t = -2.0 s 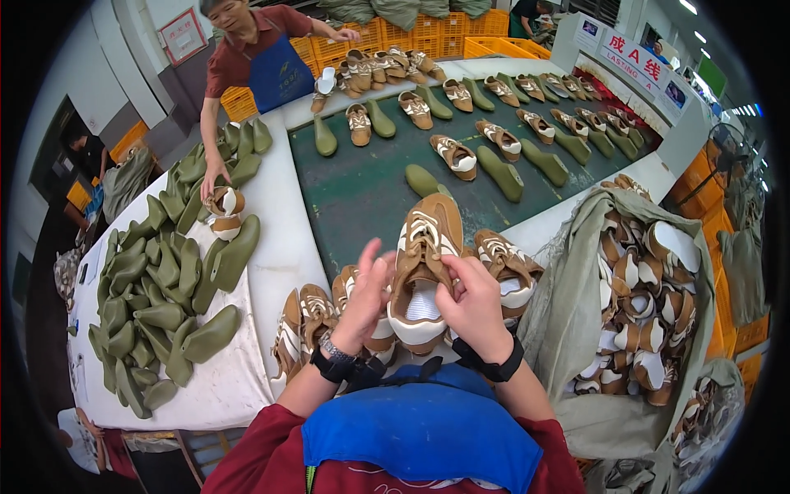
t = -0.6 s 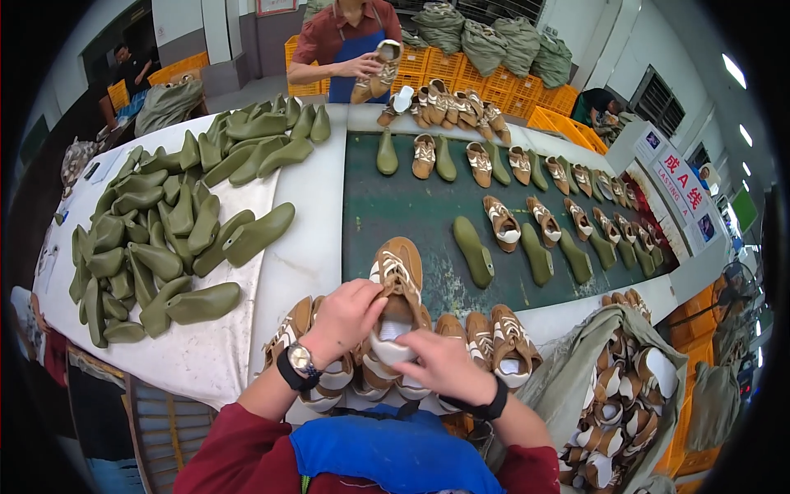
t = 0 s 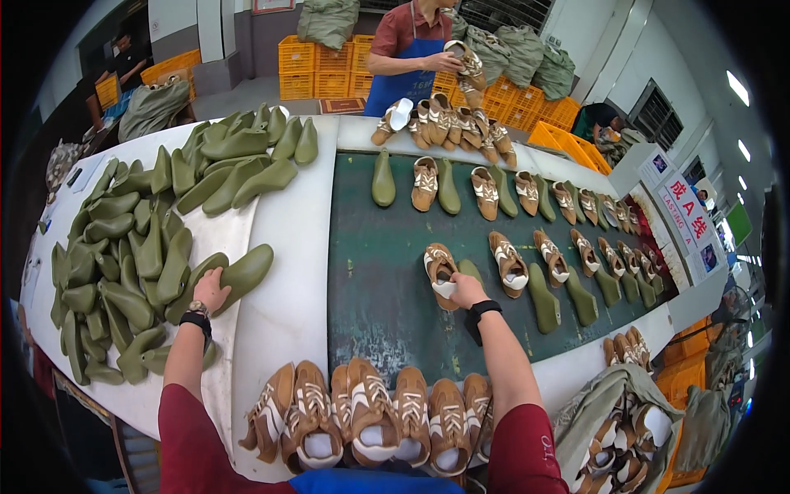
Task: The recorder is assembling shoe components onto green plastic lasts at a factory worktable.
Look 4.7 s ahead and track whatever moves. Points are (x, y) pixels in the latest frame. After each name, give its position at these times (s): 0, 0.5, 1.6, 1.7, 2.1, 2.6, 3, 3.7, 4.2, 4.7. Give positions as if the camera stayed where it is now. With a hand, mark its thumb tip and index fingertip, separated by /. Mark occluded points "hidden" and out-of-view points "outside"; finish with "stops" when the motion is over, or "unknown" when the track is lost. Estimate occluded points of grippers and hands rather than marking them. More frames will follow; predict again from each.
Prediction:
brown and white sneaker upper: (441, 274) (460, 263) stops
green plastic shoe last: (242, 275) (246, 281) (431, 316) stops
brown and white sneaker upper: hidden hidden hidden hidden (528, 483) outside outside (363, 345) (263, 254) (263, 254)
left hand: (228, 289)/(219, 267) (238, 292)/(229, 280) (430, 383)/(444, 365) (438, 443)/(462, 423) outside/(445, 476) outside/(456, 485) outside (348, 381)/(368, 361) (239, 273)/(247, 275) (477, 426)/(492, 397)
right hand: (453, 295)/(450, 282) (530, 266)/(531, 248) outside outside (534, 484)/(529, 489) outside outside outside (570, 465)/(570, 461) (522, 464)/(528, 432)

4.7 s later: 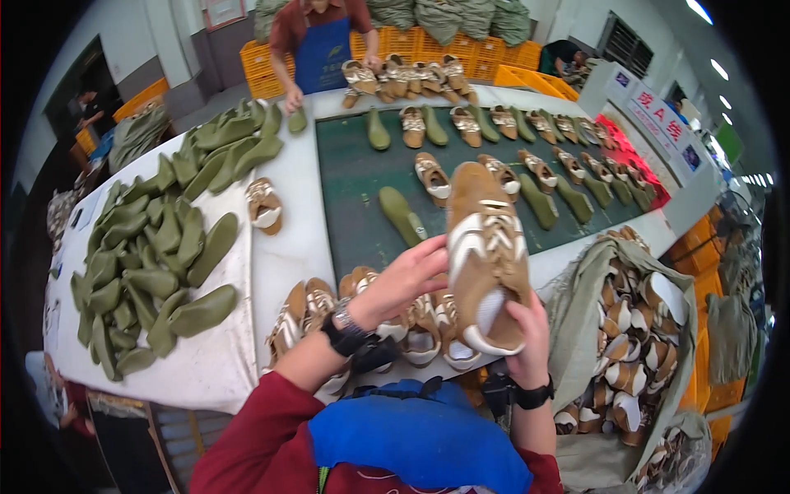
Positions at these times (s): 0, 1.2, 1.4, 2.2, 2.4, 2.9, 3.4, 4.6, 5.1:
brown and white sneaker upper: (488, 257) (443, 279) (432, 271) (253, 216) stops
brown and white sneaker upper: hidden hidden hidden hidden hidden (585, 406) (533, 314) (425, 287) (422, 264)
left hand: (444, 251)/(459, 240) (375, 221)/(395, 225) (386, 252)/(392, 244) (260, 228)/(264, 231) (368, 276)/(376, 269) (454, 339)/(464, 333) (474, 301)/(494, 316) (425, 298)/(428, 270) (421, 269)/(441, 236)
right hand: (511, 306)/(509, 277) (505, 291)/(481, 288) (484, 289)/(475, 281) (628, 370)/(632, 363) (554, 407)/(562, 399) (585, 403)/(601, 400) (617, 344)/(617, 318) (442, 309)/(472, 265) (452, 288)/(461, 248)

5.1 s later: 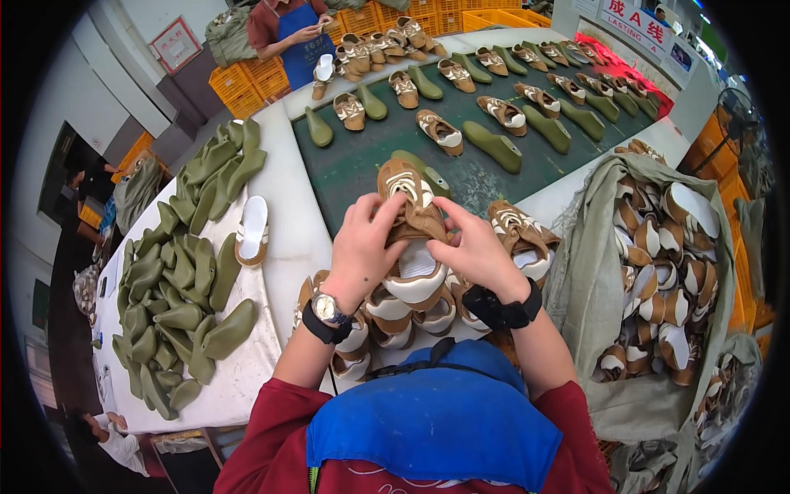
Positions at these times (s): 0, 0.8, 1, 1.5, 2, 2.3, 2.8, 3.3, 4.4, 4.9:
brown and white sneaker upper: (412, 228) (402, 223) (390, 215) (356, 215) (396, 172) (381, 160) (399, 151) stops
green plastic shoe last: (230, 330) (230, 330) (230, 330) (230, 330) (230, 330) (224, 328) (245, 324) (323, 216) (382, 203) (382, 203)
left hand: (396, 234)/(402, 194) (396, 249)/(392, 214) (382, 253)/(366, 223) (348, 247)/(328, 230) (267, 279)/(255, 273) (264, 325)/(244, 310) (252, 344)/(242, 346) (321, 228)/(310, 229) (447, 322)/(462, 294) (459, 338)/(476, 308)
right hand: (433, 245)/(436, 201) (432, 246)/(425, 203) (426, 246)/(423, 204) (385, 256)/(383, 241) (403, 184)/(405, 178) (402, 167)/(391, 154) (451, 179)/(434, 166) (668, 288)/(668, 268) (612, 363)/(617, 353) (603, 363)/(612, 349)

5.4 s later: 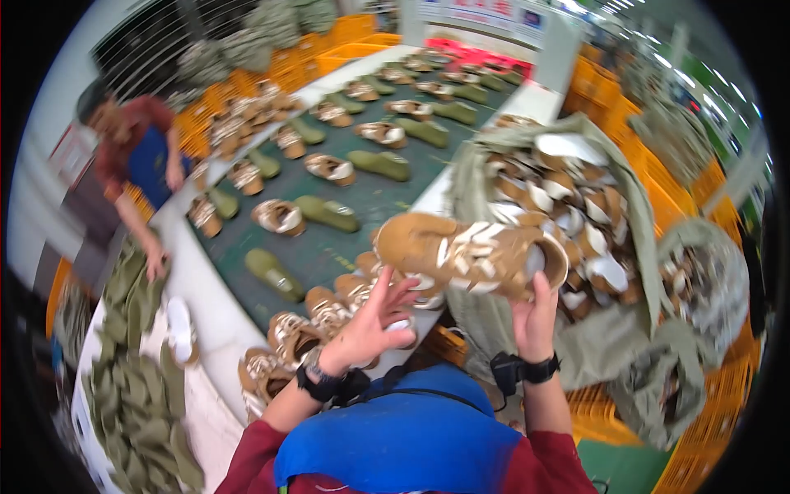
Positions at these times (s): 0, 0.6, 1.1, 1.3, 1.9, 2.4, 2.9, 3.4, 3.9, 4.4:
brown and white sneaker upper: (469, 254) (343, 304) (366, 280) (354, 286) (327, 307) (319, 310) (321, 312) (309, 297) (250, 276) (260, 246)
left hand: (413, 332)/(399, 267) (313, 295)/(315, 275) (323, 309)/(315, 297) (319, 312)/(310, 302) (315, 319)/(305, 304) (302, 326)/(288, 312) (322, 343)/(330, 338) (302, 333)/(300, 324) (245, 286)/(245, 293) (215, 294)/(202, 294)
right hand: (540, 275)/(542, 254) (381, 314)/(362, 281) (371, 293)/(353, 307) (370, 297)/(347, 309) (347, 312)/(333, 281) (351, 325)/(332, 330) (352, 313)/(349, 289) (335, 316)/(323, 290) (516, 249)/(517, 236) (476, 289)/(484, 278)

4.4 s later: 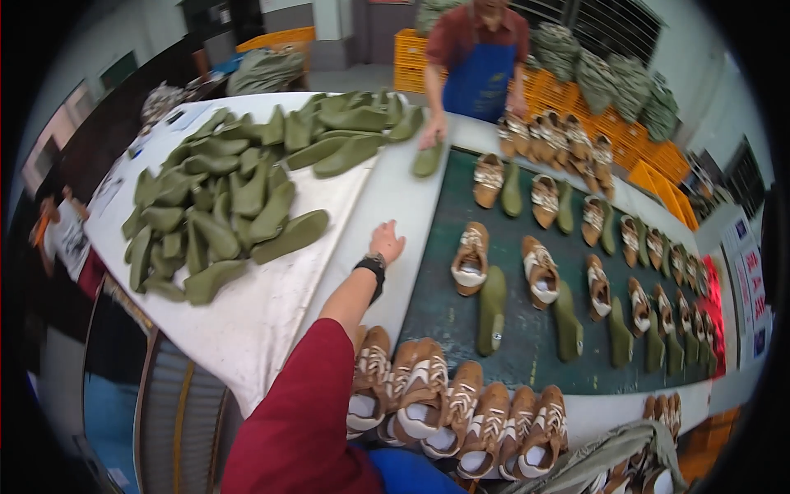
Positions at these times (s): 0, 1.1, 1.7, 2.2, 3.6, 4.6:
green plastic shoe last: (290, 235) (334, 258) (329, 218) stops
green plastic shoe last: (273, 211) (273, 211) (283, 215) (320, 295) (436, 304) (436, 304)
brown and white sneaker upper: (543, 431) (543, 431) (543, 431) (543, 431) (548, 427) (405, 437)
left hand: (402, 238)/(392, 221) (373, 240)/(365, 238) (300, 257)/(283, 220) (306, 282)/(320, 280) (478, 404)/(495, 371) (401, 453)/(419, 445)
right hand: outside/(541, 493) (534, 485)/(542, 484) (533, 488)/(546, 485) (526, 481)/(535, 480) (510, 461)/(528, 457) (424, 457)/(442, 446)

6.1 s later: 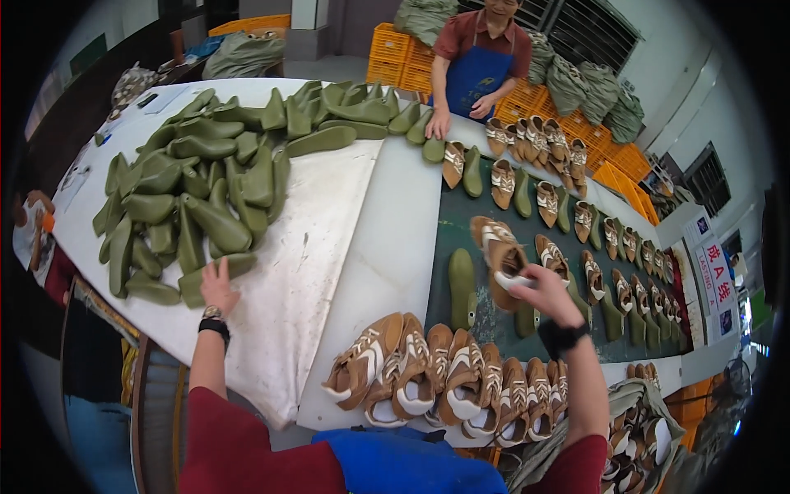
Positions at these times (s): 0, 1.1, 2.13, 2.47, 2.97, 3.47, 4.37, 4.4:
brown and white sneaker upper: (501, 259) (451, 233) stops
green plastic shoe last: (214, 277) (290, 296) (364, 291) stops
green plastic shoe last: (217, 224) (217, 224) (286, 276) (335, 276) stops
green plastic shoe last: (247, 210) (247, 210) (247, 210) (247, 210) (249, 229) (288, 272) (344, 175) (344, 175)
green plastic shoe last: (258, 179) (258, 179) (258, 179) (258, 179) (258, 179) (258, 179) (263, 208) (260, 212)
left hand: (236, 293)/(224, 258) (287, 317)/(284, 284) (276, 286)/(262, 272) (294, 241)/(283, 221) (236, 245)/(237, 235) (261, 295)/(280, 291) (267, 241)/(249, 222) (266, 249)/(249, 228)
right hand: (515, 290)/(522, 280) (554, 360)/(555, 346) (545, 418)/(547, 406) (540, 413)/(541, 401) (533, 407)/(535, 396) (530, 402)/(531, 391) (519, 400)/(520, 390) (519, 400)/(519, 390)

